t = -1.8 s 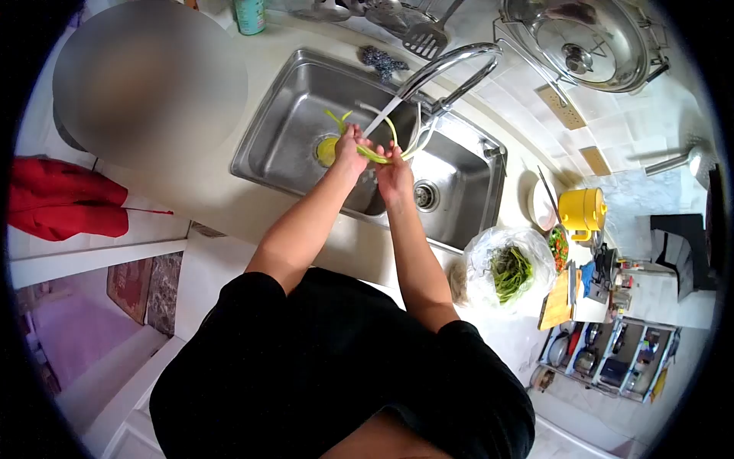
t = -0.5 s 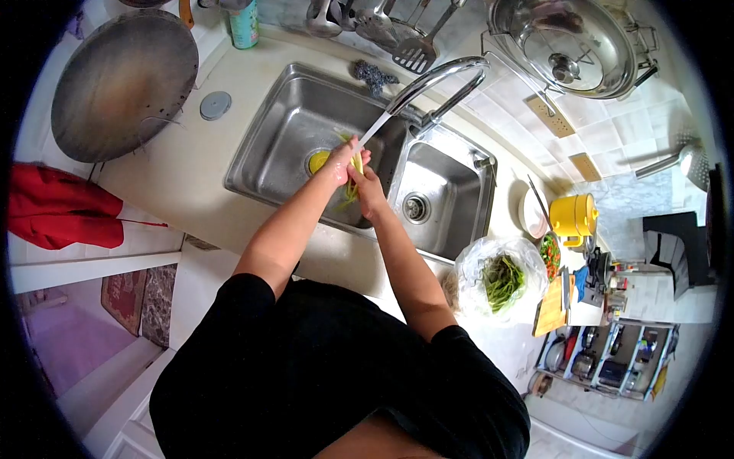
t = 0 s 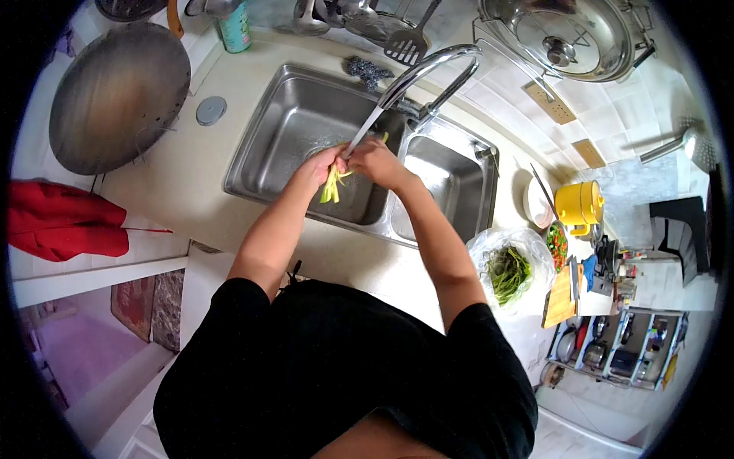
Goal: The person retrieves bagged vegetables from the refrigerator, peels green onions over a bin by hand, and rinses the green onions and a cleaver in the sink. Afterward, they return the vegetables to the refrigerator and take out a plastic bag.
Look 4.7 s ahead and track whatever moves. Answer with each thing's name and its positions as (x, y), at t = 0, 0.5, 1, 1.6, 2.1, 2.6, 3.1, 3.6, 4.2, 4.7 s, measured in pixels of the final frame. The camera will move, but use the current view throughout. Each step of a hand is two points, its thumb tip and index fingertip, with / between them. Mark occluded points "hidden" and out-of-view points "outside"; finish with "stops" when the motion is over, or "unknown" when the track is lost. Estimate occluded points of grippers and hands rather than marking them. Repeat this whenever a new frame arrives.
small bunch of peeled green onions: (335, 177) (335, 175) (336, 168) (306, 154) (321, 147) (275, 145) (340, 170) (568, 275) (558, 294) (559, 296)
left hand: (348, 141)/(350, 149) (348, 138)/(352, 151) (364, 162)/(358, 164) (331, 138)/(322, 145) (320, 162)/(313, 160) (309, 172)/(302, 167) (362, 193)/(355, 182) (577, 301)/(582, 293) (559, 312)/(573, 302) (559, 313)/(573, 299)
right hand: (353, 169)/(351, 165) (365, 132)/(365, 125) (346, 125)/(346, 124) (389, 106)/(388, 96) (373, 172)/(371, 160) (395, 244)/(405, 238) (491, 331)/(490, 321) (558, 332)/(558, 326) (582, 307)/(586, 302) (579, 313)/(579, 311)

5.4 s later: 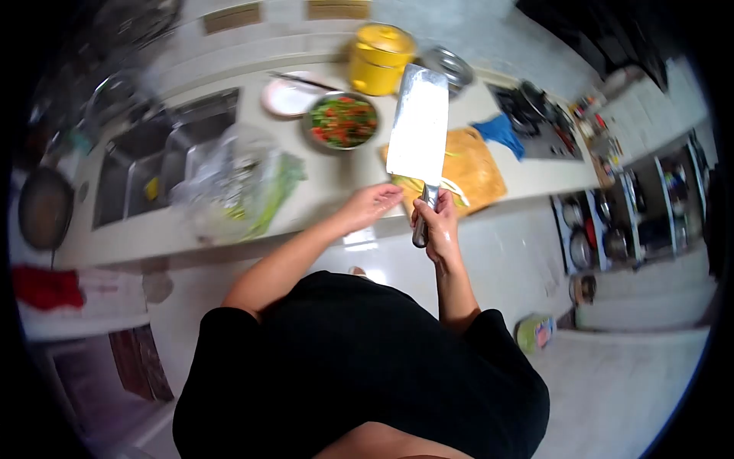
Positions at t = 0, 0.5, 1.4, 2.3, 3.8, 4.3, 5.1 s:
steel cleaver: (420, 135) (139, 204) (117, 158) (119, 165) (139, 167) (128, 179) (114, 179)
left hand: (400, 199)/(402, 193) (143, 231)/(149, 233) (114, 165)/(118, 166) (117, 168)/(123, 166) (127, 165)/(130, 161) (129, 190)/(128, 180) (113, 191)/(113, 190)
right hand: (418, 200)/(428, 196) (143, 242)/(147, 234) (142, 116)/(150, 111) (139, 118)/(149, 110) (122, 137)/(121, 138) (136, 134)/(137, 130) (115, 165)/(126, 166)

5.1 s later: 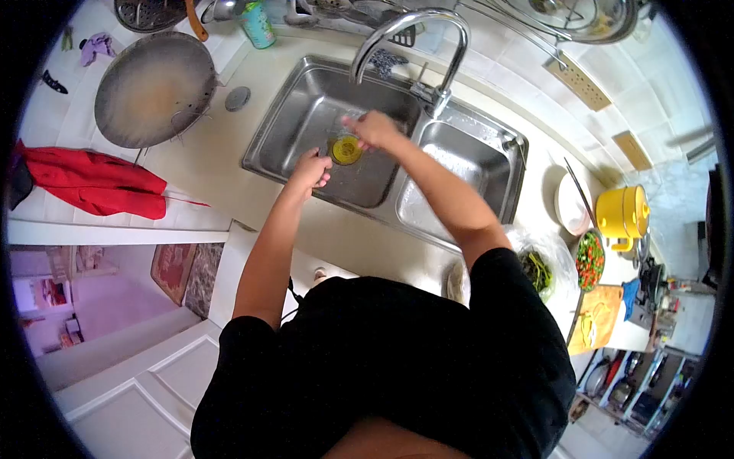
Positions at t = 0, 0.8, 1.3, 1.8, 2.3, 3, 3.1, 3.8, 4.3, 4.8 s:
steel cleaver: (328, 135) (357, 187) (542, 297) (615, 324) stops
clear plastic bag of green vegetables: (537, 270) (537, 270) (537, 270) (537, 270) (520, 280) (540, 308) (533, 296) (537, 328) (529, 323) (538, 324)
left hand: (332, 163)/(318, 149) (311, 178)/(308, 166) (391, 217)/(390, 200) (496, 260)/(492, 242) (484, 256)/(479, 242) (475, 286)/(444, 236) (485, 305)/(461, 245) (514, 239)/(524, 248) (529, 271)/(533, 252) (553, 294)/(558, 263)
right hand: (346, 122)/(357, 130) (354, 222)/(356, 223) (513, 355)/(529, 343) (599, 344)/(604, 343) (602, 333)/(604, 336) (599, 277)/(595, 280) (610, 282)/(605, 285) (595, 303)/(586, 302) (586, 314)/(596, 293) (598, 299)/(584, 299)

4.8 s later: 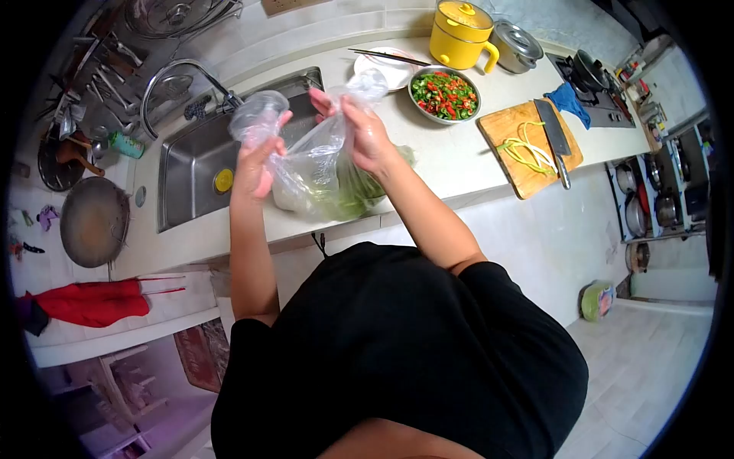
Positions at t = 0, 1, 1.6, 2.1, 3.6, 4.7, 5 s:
clear plastic bag of green vegetables: (330, 174) (364, 185) (364, 189) (370, 186) (375, 195) (371, 194) (366, 188)
left hand: (272, 137)/(278, 115) (325, 147)/(321, 141) (354, 151)/(351, 140) (318, 144)/(322, 140) (358, 158)/(344, 133) (339, 126)/(348, 129) (324, 122)/(330, 127)
right hand: (346, 95)/(330, 110) (348, 176)/(349, 148) (347, 170)/(343, 154) (399, 128)/(390, 129) (383, 127)/(365, 133) (363, 153)/(348, 141) (388, 187)/(381, 183)

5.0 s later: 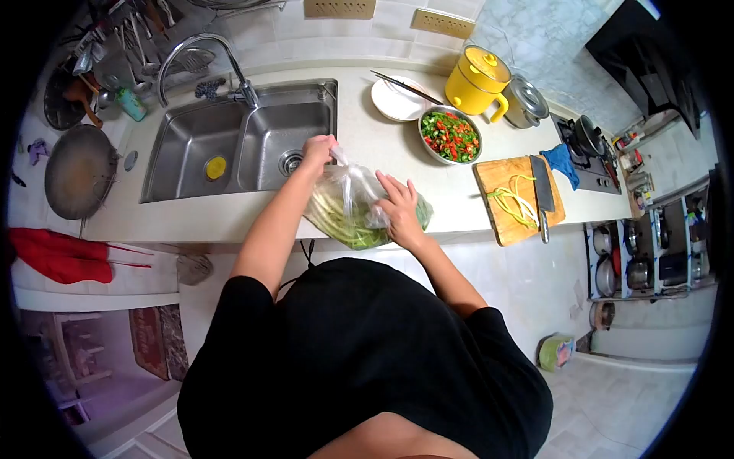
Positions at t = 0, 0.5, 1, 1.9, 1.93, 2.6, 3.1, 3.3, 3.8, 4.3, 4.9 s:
clear plastic bag of green vegetables: (360, 209) (379, 212) (377, 210) (397, 213) (397, 214) (389, 205) (369, 208) (346, 221) (159, 354) (122, 395) (88, 390)
left hand: (333, 136)/(338, 142) (393, 150)/(390, 152) (374, 155)/(377, 147) (391, 172)/(395, 161) (389, 171)/(393, 161) (369, 146)/(370, 144) (335, 164)/(308, 148) (297, 200)/(282, 201) (192, 350)/(197, 330) (132, 407)/(130, 401) (91, 399)/(91, 394)
right hand: (385, 212)/(379, 207) (396, 161)/(400, 162) (398, 142)/(384, 165) (396, 170)/(392, 168) (395, 172)/(393, 169) (390, 176)/(390, 173) (383, 171)/(386, 182) (343, 163)/(347, 180) (129, 366)/(136, 370) (103, 399)/(102, 398) (62, 344)/(63, 345)

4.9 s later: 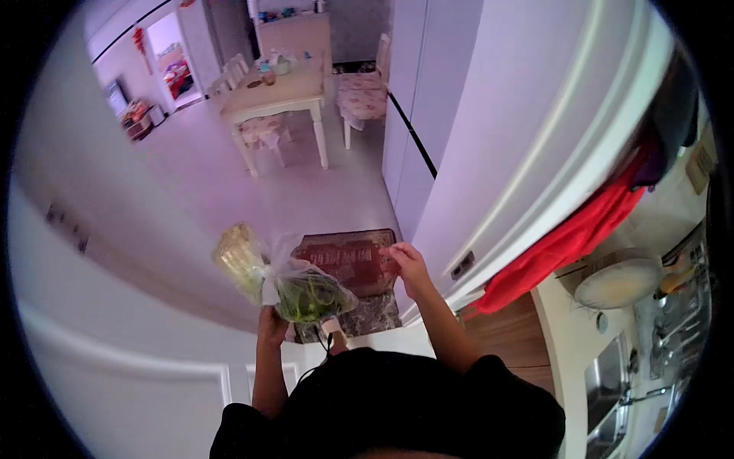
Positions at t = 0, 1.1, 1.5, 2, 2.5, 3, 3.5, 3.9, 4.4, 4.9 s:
clear plastic bag of green vegetables: (287, 282) (324, 123) (309, 111) (322, 100) (284, 51) (278, 50) (384, 21) (406, 27) (387, 34) (307, 34)
white refrigerator door with shelves: (442, 75) (502, 104) (475, 132) (409, 208) (252, 234) (290, 272) (281, 268) (259, 256) (254, 242) (242, 232)
left hand: (273, 295)/(280, 288) (310, 133)/(318, 136) (304, 119)/(313, 124) (347, 112)/(356, 124) (319, 52)/(332, 59) (327, 57)/(343, 67) (408, 22)/(418, 30) (418, 20)/(419, 19) (427, 45)/(429, 26) (265, 118)/(272, 117)
right hand: (393, 249)/(390, 251) (408, 165)/(408, 167) (382, 207)/(382, 205) (324, 286)/(326, 285) (262, 288)/(275, 298) (260, 312)/(269, 317) (259, 301)/(267, 305) (243, 286)/(250, 288) (224, 277)/(231, 279) (243, 283)/(252, 286)

